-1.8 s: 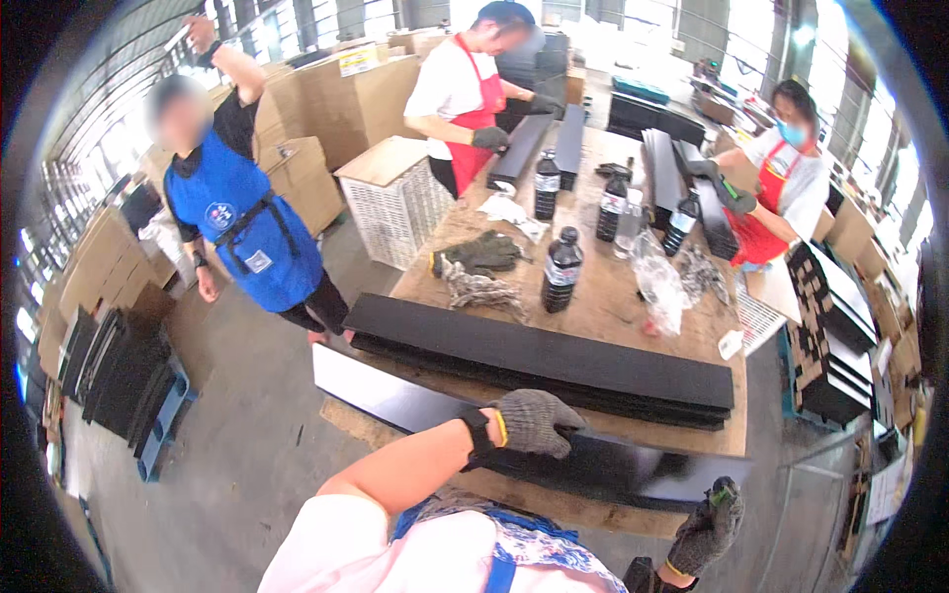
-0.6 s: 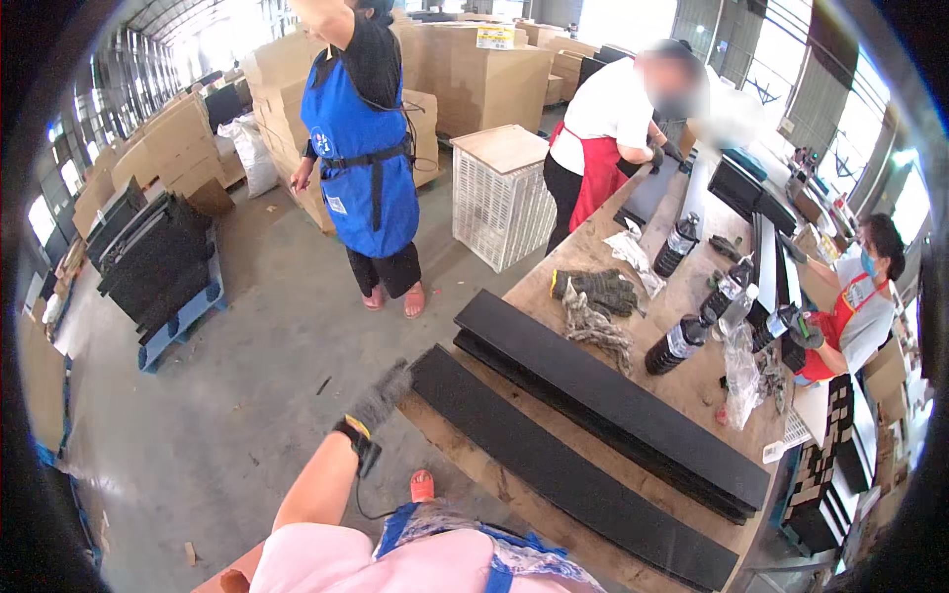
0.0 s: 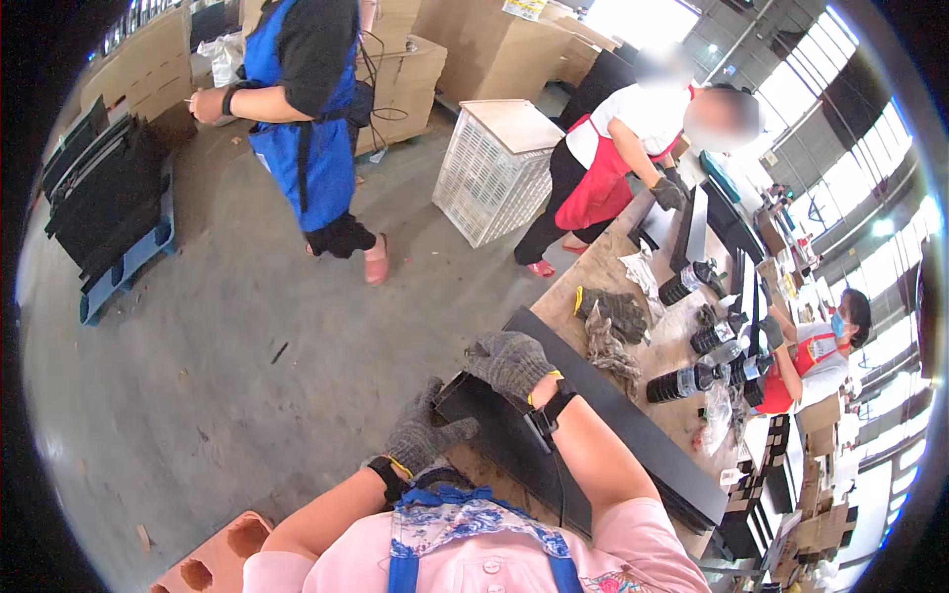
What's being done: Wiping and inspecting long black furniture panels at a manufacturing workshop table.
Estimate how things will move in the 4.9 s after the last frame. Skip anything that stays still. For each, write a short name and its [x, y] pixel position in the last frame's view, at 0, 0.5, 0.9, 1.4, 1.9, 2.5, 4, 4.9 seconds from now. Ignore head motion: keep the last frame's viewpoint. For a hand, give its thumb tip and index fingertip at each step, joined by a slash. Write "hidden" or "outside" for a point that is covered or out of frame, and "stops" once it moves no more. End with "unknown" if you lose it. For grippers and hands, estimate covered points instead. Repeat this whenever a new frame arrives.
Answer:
long black panel: [537, 467] [536, 474] [535, 473] [536, 479] [533, 472] [517, 492] [545, 504] [553, 509]
small green applicator pad: [472, 353] [473, 352] [474, 351] [474, 348] [478, 350] [488, 354] hidden [692, 568]
left hand: [469, 424]/[437, 383] [471, 431]/[453, 391] [468, 432]/[431, 388] [469, 437]/[449, 384] [473, 430]/[439, 389] [466, 433]/[440, 387] [519, 507]/[567, 454] [576, 543]/[623, 499]
right hand: [470, 357]/[478, 351] [464, 384]/[465, 372] [471, 369]/[482, 365] [447, 387]/[452, 382] [482, 358]/[493, 364] [482, 379]/[494, 379] [651, 521]/[648, 526] [700, 564]/[696, 565]

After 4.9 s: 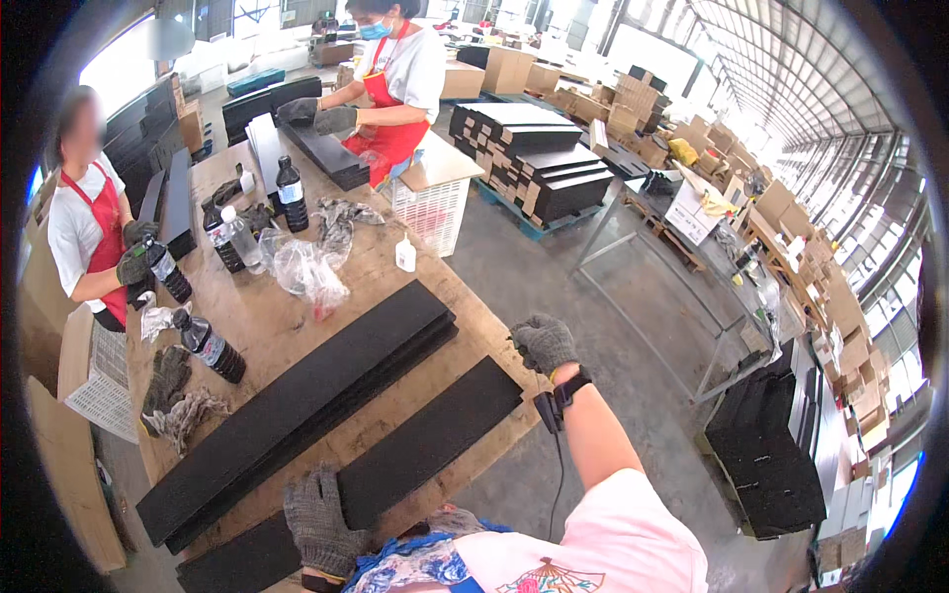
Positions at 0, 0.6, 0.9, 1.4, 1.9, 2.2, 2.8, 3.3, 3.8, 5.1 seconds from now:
long black panel: [380, 477] [362, 479] [366, 475] [353, 479] [348, 471] [350, 472] [350, 472] [350, 472] [350, 472] [271, 395]
small green applicator pad: [517, 341] [544, 386] [509, 362] [527, 402] hidden hidden hidden hidden hidden [461, 375]
left hand: [368, 527]/[322, 467] [365, 534]/[325, 473] [365, 535]/[327, 479] [362, 537]/[322, 475] [346, 529]/[313, 486] [199, 572]/[191, 550] [186, 562]/[190, 546] [173, 549]/[181, 536] outside/[207, 566] [255, 471]/[226, 383]
right hand: [514, 331]/[516, 333] [546, 384]/[543, 385] [513, 357]/[510, 358] [533, 403]/[533, 394] [401, 510]/[394, 491] [378, 520]/[376, 502] outside outside [421, 508]/[419, 496] [458, 388]/[448, 381]

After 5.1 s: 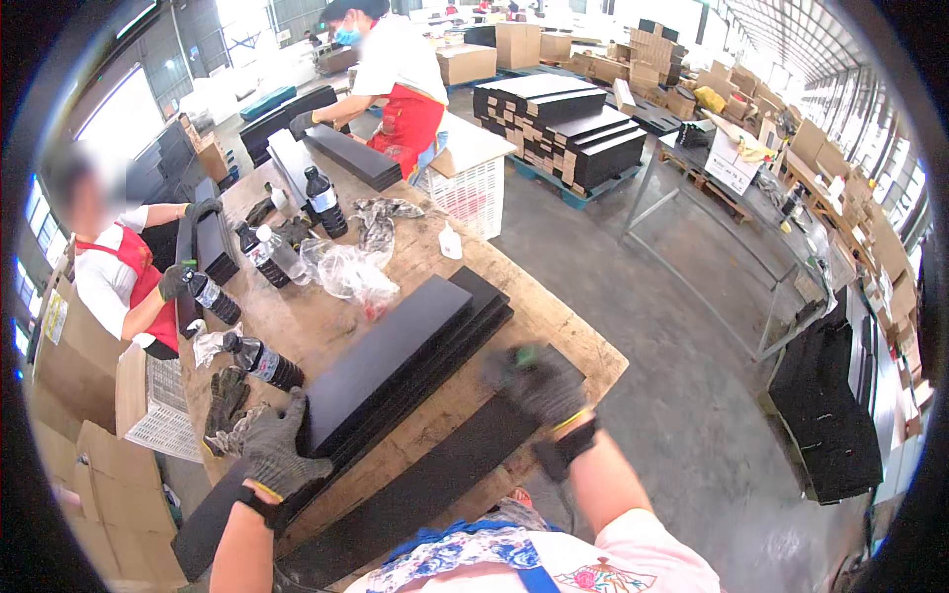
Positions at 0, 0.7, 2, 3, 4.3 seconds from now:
long black panel: [415, 495] [403, 506] [371, 544] [357, 545] [397, 525]
small green applicator pad: [523, 357] [557, 346] [327, 490] hidden hidden
left hand: [323, 474]/[287, 392] [523, 455]/[492, 402] outside/[272, 582] [290, 586]/[278, 578] [382, 568]/[322, 532]
right hand: [522, 370]/[511, 364] [576, 337]/[550, 339] [315, 483]/[320, 477] [332, 531]/[332, 527] [453, 425]/[469, 419]

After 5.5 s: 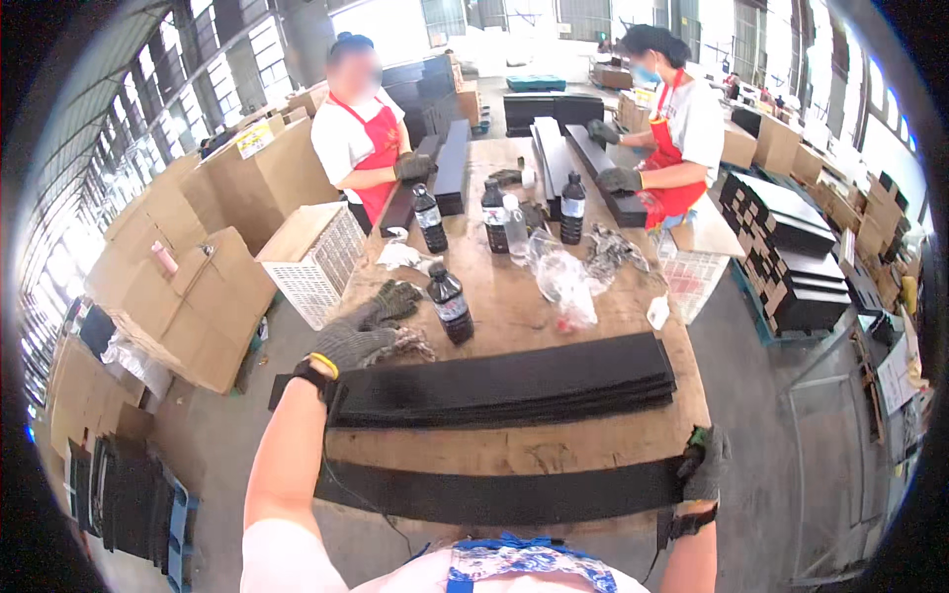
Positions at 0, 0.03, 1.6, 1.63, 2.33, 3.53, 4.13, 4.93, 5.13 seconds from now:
plastic bottle of black liquid: [451, 305] [451, 305] [572, 398] [573, 399] [421, 384] [474, 426] [510, 405] stops
small green applicator pad: [697, 439] [695, 438] [635, 461] [639, 462] [522, 411] [543, 432] [537, 430] [554, 420] [551, 425]
left hand: [384, 340]/[373, 307] [390, 332]/[378, 299] [558, 384]/[599, 382] [559, 386]/[599, 383] [444, 427]/[449, 389] [449, 453]/[462, 388] [490, 381]/[514, 357] [464, 415]/[485, 367] [473, 405]/[499, 366]
right hand: [710, 428]/[702, 431] [711, 430]/[704, 432] [669, 451]/[633, 439] [669, 453]/[630, 441] [535, 392]/[506, 377] [565, 418]/[550, 400] [555, 420]/[537, 412] [563, 413]/[543, 421] [561, 423]/[547, 423]

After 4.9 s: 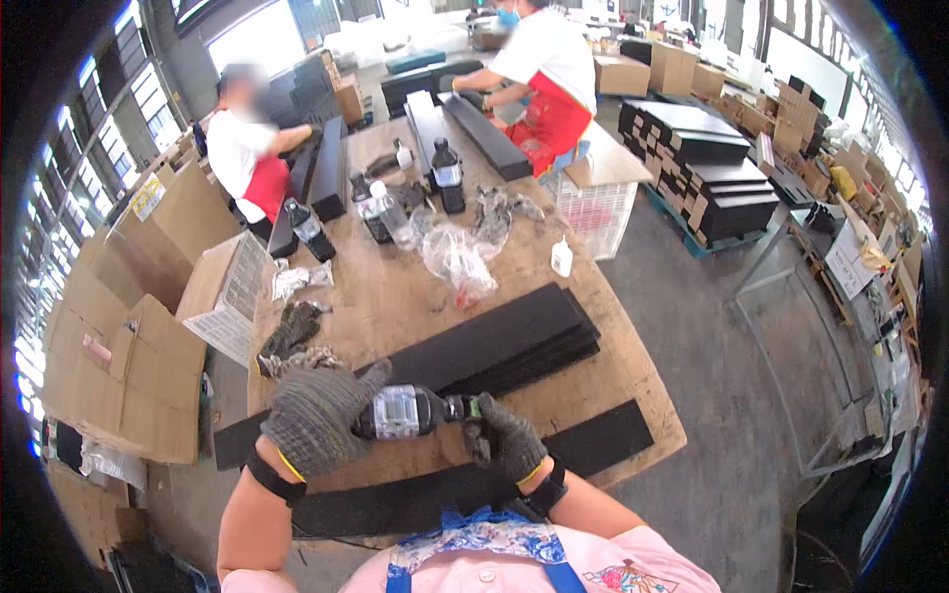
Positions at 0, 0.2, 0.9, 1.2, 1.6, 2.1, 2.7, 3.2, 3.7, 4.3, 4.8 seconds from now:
long black panel: [457, 489] [457, 489] [457, 489] [457, 489] [457, 489] [457, 489] [454, 482] [449, 481] [448, 484] [465, 484] [475, 477]
plastic bottle of black liquid: [402, 412] [406, 415] [384, 374] [313, 291] [341, 311] [332, 311] stops
small green applicator pad: [474, 408] [474, 414] [489, 409] [488, 409] [497, 410] [474, 441] [633, 387] [639, 394] [659, 375] [669, 420] [642, 408]
left hand: [373, 432]/[378, 378] [377, 420]/[390, 374] [379, 428]/[377, 354] [334, 307]/[321, 287] [359, 321]/[348, 302] [323, 335]/[316, 312] [609, 481]/[600, 423] [414, 506]/[384, 470] [243, 513]/[227, 507] [456, 528]/[445, 472] [471, 524]/[471, 469]
right hand: [483, 399]/[465, 412] [484, 408]/[470, 412] [505, 392]/[464, 406] [509, 391]/[465, 403] [519, 401]/[479, 405] [480, 440]/[462, 441] [653, 387]/[623, 375] [655, 387]/[624, 381] [671, 376]/[649, 359] [685, 409]/[679, 413] [650, 392]/[650, 399]

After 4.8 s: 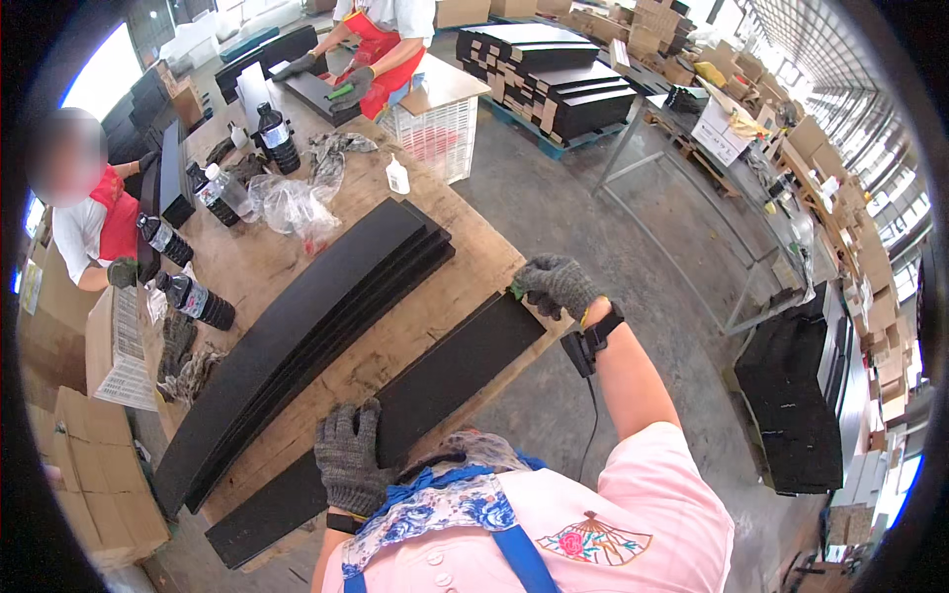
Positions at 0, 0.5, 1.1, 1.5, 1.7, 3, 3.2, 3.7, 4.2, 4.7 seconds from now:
long black panel: [389, 418] [386, 417] [386, 409] [389, 403] [374, 403] [362, 427] stops
small green applicator pad: [517, 291] [557, 339] hidden hidden hidden hidden hidden hidden hidden hidden
left hand: [397, 464]/[370, 405] [394, 460]/[370, 403] [399, 459]/[367, 402] [404, 448]/[372, 401] [390, 441]/[365, 400] [229, 518]/[229, 505] [230, 521]/[230, 506] [232, 525]/[231, 509] [233, 521]/[235, 505] [225, 516]/[228, 501]
right hand: [520, 273]/[523, 280] [560, 328]/[564, 332] [465, 407]/[465, 387] [498, 367]/[500, 357] [412, 444]/[415, 424] [322, 519]/[311, 502] [271, 553]/[261, 534] [265, 558]/[264, 550] [245, 564]/[249, 561] [367, 471]/[369, 457]

